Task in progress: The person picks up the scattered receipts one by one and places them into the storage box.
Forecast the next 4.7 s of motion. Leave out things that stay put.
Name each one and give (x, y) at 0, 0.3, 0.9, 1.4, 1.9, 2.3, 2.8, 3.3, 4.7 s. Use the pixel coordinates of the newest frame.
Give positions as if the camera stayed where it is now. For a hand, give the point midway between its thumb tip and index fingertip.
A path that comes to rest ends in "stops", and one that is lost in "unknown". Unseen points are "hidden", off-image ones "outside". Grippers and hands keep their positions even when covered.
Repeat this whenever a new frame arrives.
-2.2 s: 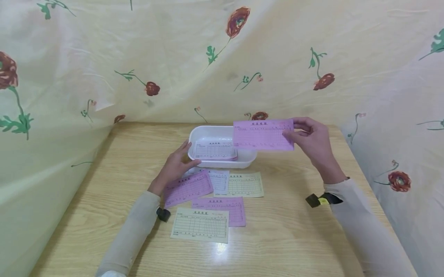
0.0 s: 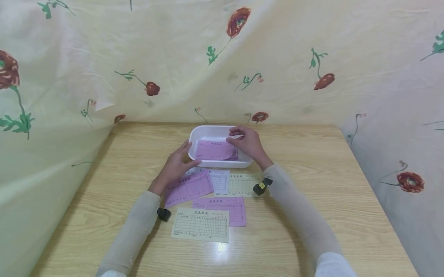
pink receipt: (216, 150) (222, 161) stops
yellow receipt: (241, 185) (241, 185) (241, 185) (241, 185) (241, 185) (241, 185) (244, 188) (244, 187) (259, 185)
right hand: (236, 136) (238, 134) (249, 155) (264, 175) (271, 179) (271, 180) (268, 181) (268, 180) (288, 179)

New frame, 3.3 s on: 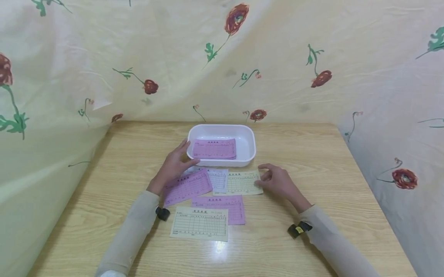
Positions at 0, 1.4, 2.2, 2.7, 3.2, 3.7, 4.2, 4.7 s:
yellow receipt: (241, 183) (256, 180) (261, 174) (262, 157) (256, 137) (243, 125) (225, 128) (215, 140)
right hand: (265, 175) (284, 174) (293, 170) (296, 154) (289, 135) (272, 124) (253, 126) (240, 136)

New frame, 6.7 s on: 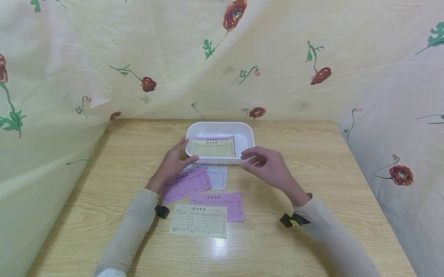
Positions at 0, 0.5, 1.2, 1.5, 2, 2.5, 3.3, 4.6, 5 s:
pink receipt: (220, 202) (220, 202) (220, 202) (220, 203) (220, 203) (223, 201) (223, 199) (233, 162) (229, 143)
right hand: (248, 162) (244, 190) (249, 196) (247, 197) (246, 199) (249, 197) (250, 193) (268, 156) (265, 135)

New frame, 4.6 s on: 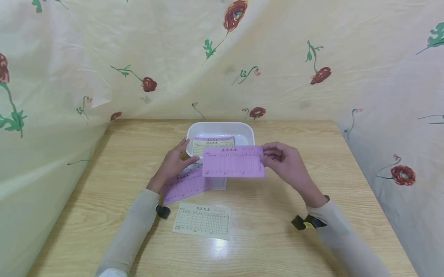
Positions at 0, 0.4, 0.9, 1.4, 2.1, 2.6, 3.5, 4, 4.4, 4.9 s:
pink receipt: (234, 162) (229, 142) (225, 125) (217, 131) (214, 141) (214, 146) stops
right hand: (268, 155) (265, 135) (258, 120) (245, 125) (239, 133) (239, 131) (243, 162) (241, 185) (239, 199) (237, 205)

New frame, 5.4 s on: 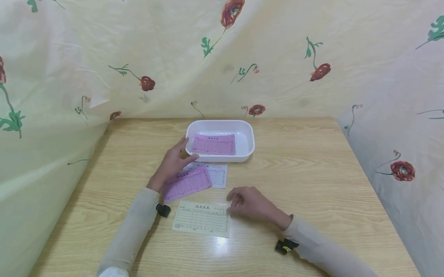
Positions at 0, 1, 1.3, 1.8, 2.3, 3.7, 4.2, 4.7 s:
yellow receipt: (201, 219) (201, 219) (203, 215) (208, 216) (216, 207) (225, 133) (220, 128) (215, 136)
right hand: (235, 207) (235, 209) (235, 207) (236, 201) (243, 191) (260, 124) (249, 118) (241, 125)

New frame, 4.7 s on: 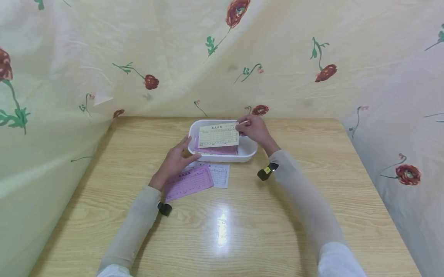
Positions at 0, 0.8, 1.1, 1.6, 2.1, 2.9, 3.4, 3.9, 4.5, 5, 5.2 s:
pink receipt: (189, 182) (189, 182) (189, 182) (189, 182) (189, 182) (189, 182) (189, 182) (189, 182) (193, 184) (203, 181) (207, 179)
right hand: (244, 125) (245, 124) (244, 125) (232, 149) (224, 166) (216, 173) (215, 173) (213, 175) (217, 174) (227, 173) (233, 172)

